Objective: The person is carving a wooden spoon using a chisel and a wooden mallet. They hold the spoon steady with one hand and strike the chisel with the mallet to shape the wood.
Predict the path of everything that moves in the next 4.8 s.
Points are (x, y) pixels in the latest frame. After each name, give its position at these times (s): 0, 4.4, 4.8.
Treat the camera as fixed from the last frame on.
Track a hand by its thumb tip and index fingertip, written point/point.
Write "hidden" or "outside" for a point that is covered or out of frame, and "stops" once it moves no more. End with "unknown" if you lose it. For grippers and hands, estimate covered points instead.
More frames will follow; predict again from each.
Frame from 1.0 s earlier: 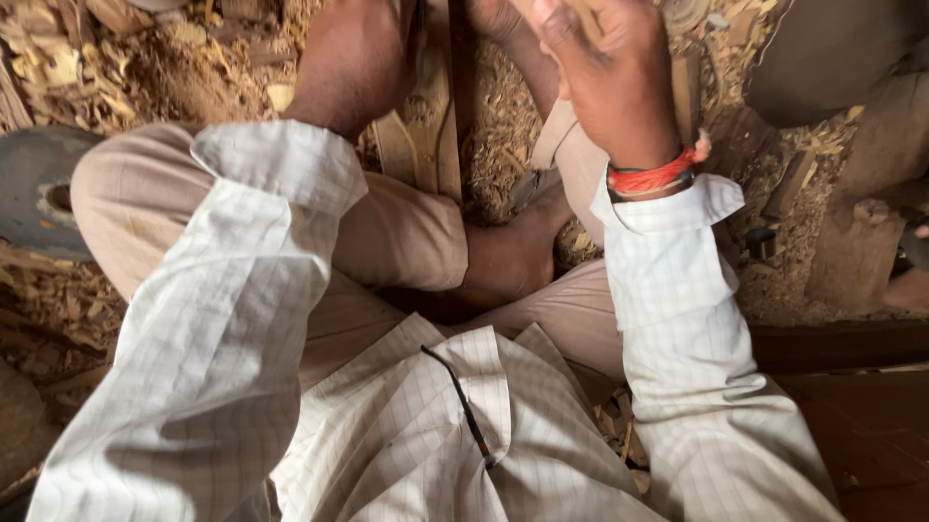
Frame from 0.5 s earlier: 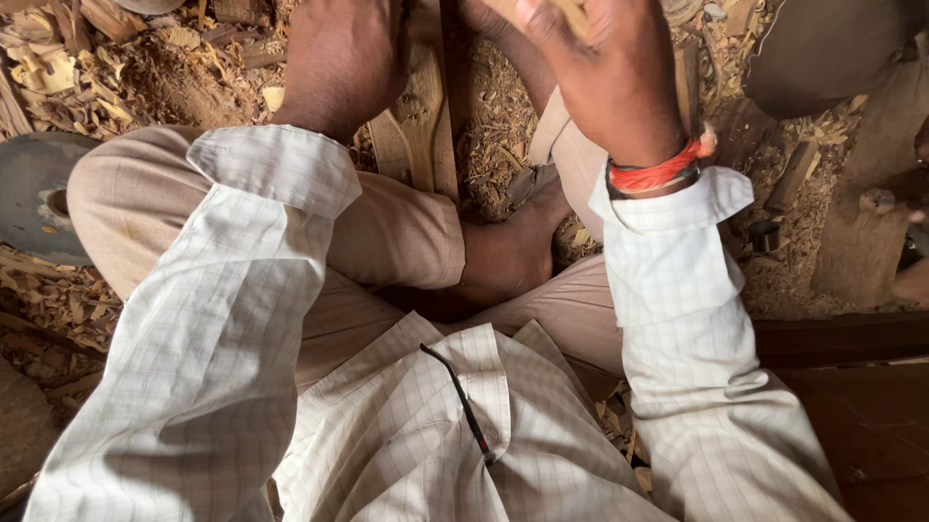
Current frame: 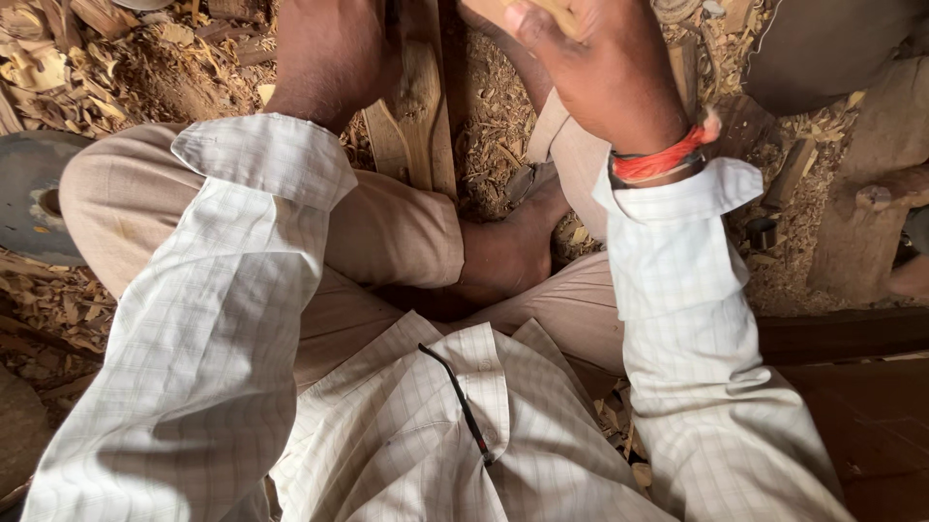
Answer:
wooden mallet: (530, 15) (540, 26) (545, 113)
right hand: (530, 10)/outside (547, 28)/(536, 14) (551, 170)/(564, 125)

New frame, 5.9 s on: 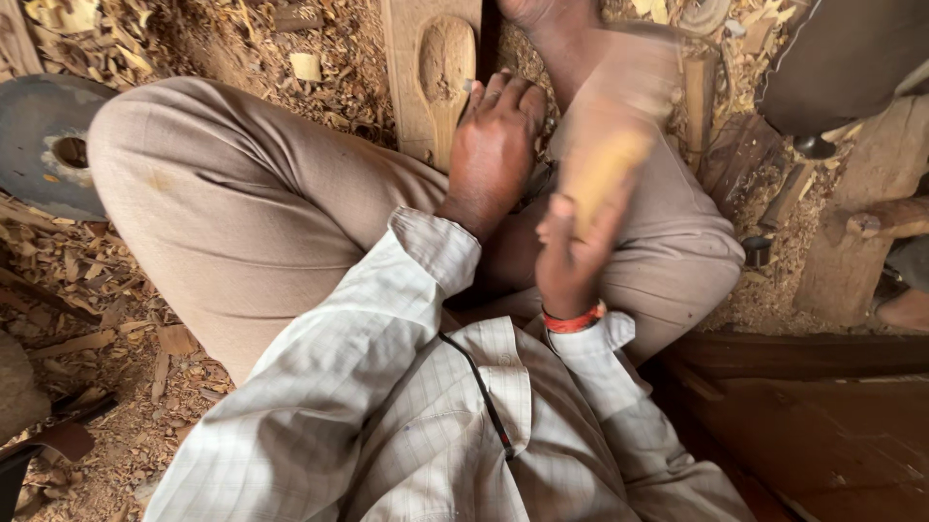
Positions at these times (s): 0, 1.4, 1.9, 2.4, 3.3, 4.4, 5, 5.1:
wooden mallet: (617, 130) (603, 125) (577, 125) (634, 153) (529, 128) (499, 282) (466, 206) (474, 237)
metal chisel: (473, 88) (467, 93) (459, 99) (459, 92) (447, 110) (456, 109) (453, 99) (454, 96)
left hand: (530, 118)/(530, 103) (526, 127)/(525, 108) (515, 137)/(519, 122) (505, 144)/(511, 125) (463, 173)/(468, 157) (454, 164)/(459, 155) (449, 165)/(454, 158) (447, 165)/(452, 158)
right hand: (568, 203)/(635, 163) (573, 179)/(607, 145) (534, 203)/(591, 160) (554, 209)/(618, 180) (522, 163)/(509, 166) (513, 209)/(522, 198) (510, 211)/(525, 178) (508, 222)/(516, 189)

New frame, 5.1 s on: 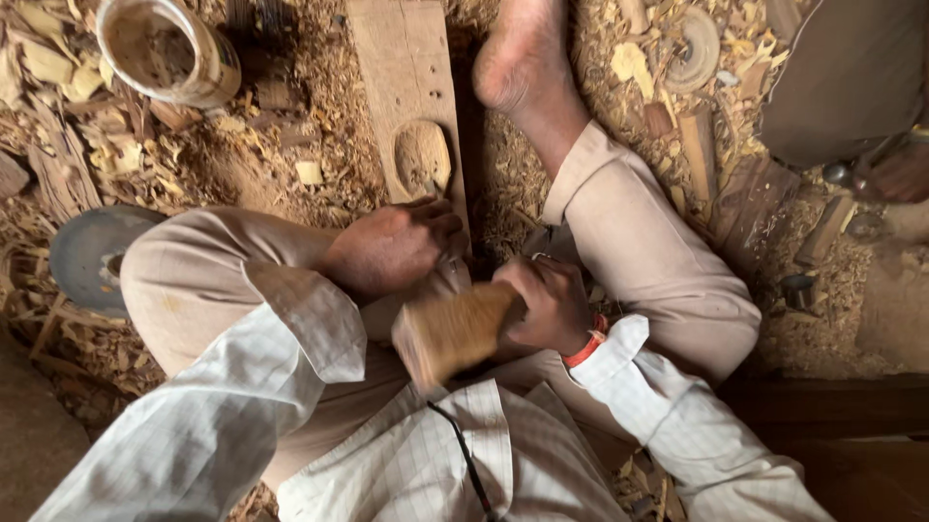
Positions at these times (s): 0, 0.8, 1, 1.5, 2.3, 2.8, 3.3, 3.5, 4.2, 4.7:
wooden mallet: (457, 331) (480, 349) (455, 305) (453, 313) (492, 185) stops
left hand: (435, 256)/(441, 248) (431, 255)/(433, 247) (430, 254)/(433, 246) (431, 253)/(437, 246) (437, 251)/(438, 242) (440, 274)/(427, 224) (432, 268)/(430, 210) (433, 270)/(431, 211) (432, 255)/(426, 201) (451, 273)/(427, 189)
right hand: (495, 309)/(496, 280) (492, 295)/(509, 276) (506, 278)/(506, 260) (504, 277)/(507, 262) (440, 281)/(463, 218) (470, 247)/(457, 199) (453, 227)/(447, 206) (441, 215)/(437, 203) (448, 203)/(446, 184) (448, 204)/(448, 203)

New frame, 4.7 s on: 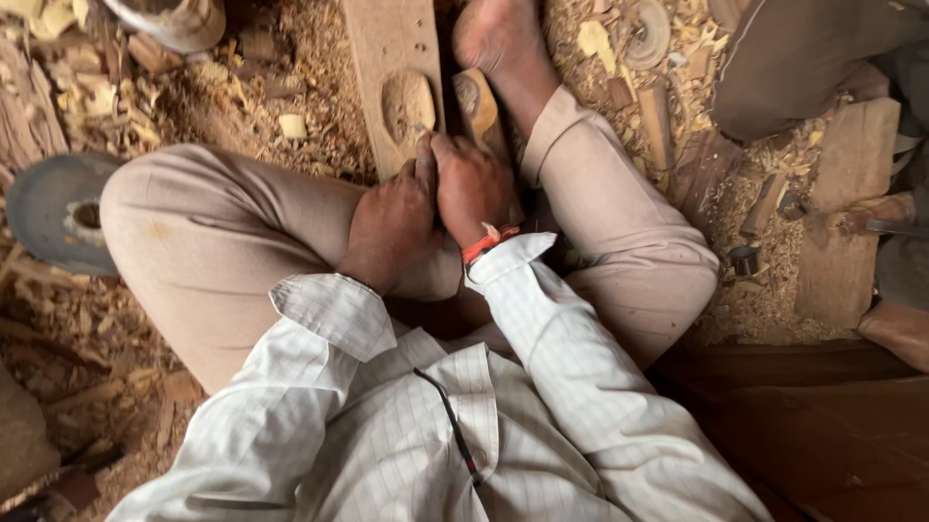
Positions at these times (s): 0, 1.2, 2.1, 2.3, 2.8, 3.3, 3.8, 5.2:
wooden mallet: (480, 119) (480, 119) (480, 119) (470, 116) (577, 120) (534, 123) (583, 129) (538, 142)
metal chisel: (425, 135) (424, 135) (519, 197) (533, 174) (480, 137) (468, 125) (476, 125) (464, 130)
left hand: (438, 224)/(416, 139) (454, 217)/(420, 134) (476, 217)/(501, 171) (525, 197)/(516, 179) (510, 145)/(508, 117) (482, 119)/(490, 118) (492, 132)/(494, 121) (490, 135)/(498, 128)
right hand: (437, 152)/(436, 153) (447, 154)/(441, 156) (552, 164)/(522, 158) (475, 173)/(469, 157) (578, 175)/(557, 179) (536, 191)/(527, 198) (580, 193)/(550, 183) (529, 188)/(505, 206)

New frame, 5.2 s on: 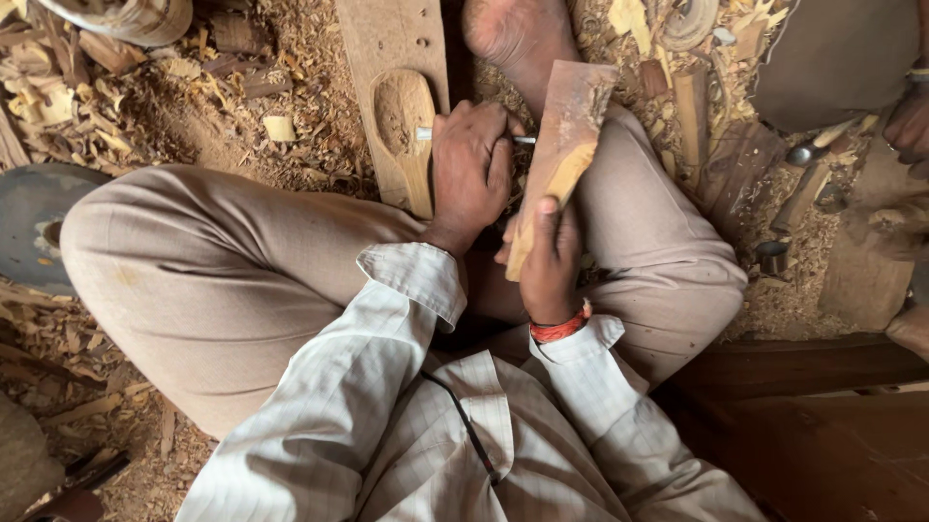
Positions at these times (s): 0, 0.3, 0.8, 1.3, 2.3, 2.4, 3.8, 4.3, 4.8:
wooden mallet: (563, 157) (557, 158) (612, 163) (611, 166) (535, 121) (503, 132) (494, 132) stops
metal chisel: (476, 136) (470, 136) (476, 133) (461, 138) (454, 176) (461, 190) (522, 182) (493, 182) (482, 197)
carved wooden spoon: (406, 133) (406, 133) (406, 133) (406, 133) (406, 133) (406, 133) (382, 147) (405, 133) (417, 132)
left hand: (506, 143)/(516, 135) (508, 146)/(513, 134) (502, 141)/(506, 126) (495, 139)/(498, 134) (516, 208)/(521, 191) (518, 254)/(527, 242) (430, 197)/(361, 147) (423, 201)/(396, 154) (443, 177)/(449, 175)
right hand: (549, 201)/(521, 214) (545, 200)/(523, 206) (593, 206)/(554, 192) (590, 205)/(555, 196) (538, 187)/(553, 161) (531, 202)/(508, 191) (524, 194)/(502, 177) (506, 203)/(498, 198) (477, 201)/(486, 186)

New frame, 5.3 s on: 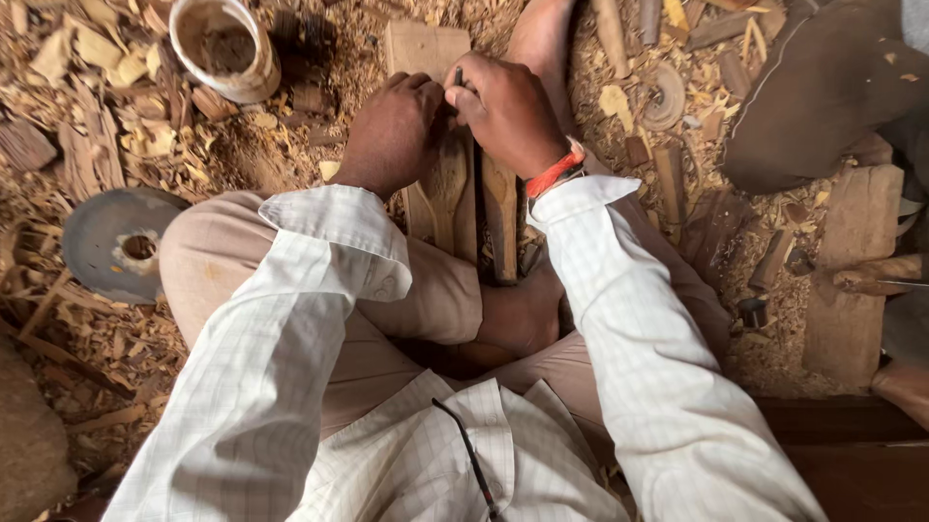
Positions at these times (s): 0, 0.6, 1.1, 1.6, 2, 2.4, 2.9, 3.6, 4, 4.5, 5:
metal chisel: (460, 84) (477, 108) (463, 209) (460, 201) (456, 199) (454, 200) (454, 188) (452, 190) (454, 196) stops
left hand: (445, 127)/(436, 107) (456, 155)/(443, 127) (459, 215)/(473, 219) (465, 214)/(484, 214) (463, 212)/(484, 211) (463, 213)/(483, 206) (459, 208)/(480, 203) (458, 205)/(479, 200) (462, 207)/(483, 202) (462, 207)/(480, 203) (458, 208)/(472, 202)
right hand: (450, 90)/(457, 89) (471, 116)/(473, 124) (480, 237)/(456, 204) (482, 232)/(462, 194) (477, 222)/(459, 195) (472, 213)/(458, 201) (479, 219)/(462, 193) (477, 214)/(460, 192) (475, 204)/(460, 196) (472, 203)/(457, 191) (475, 214)/(453, 195)

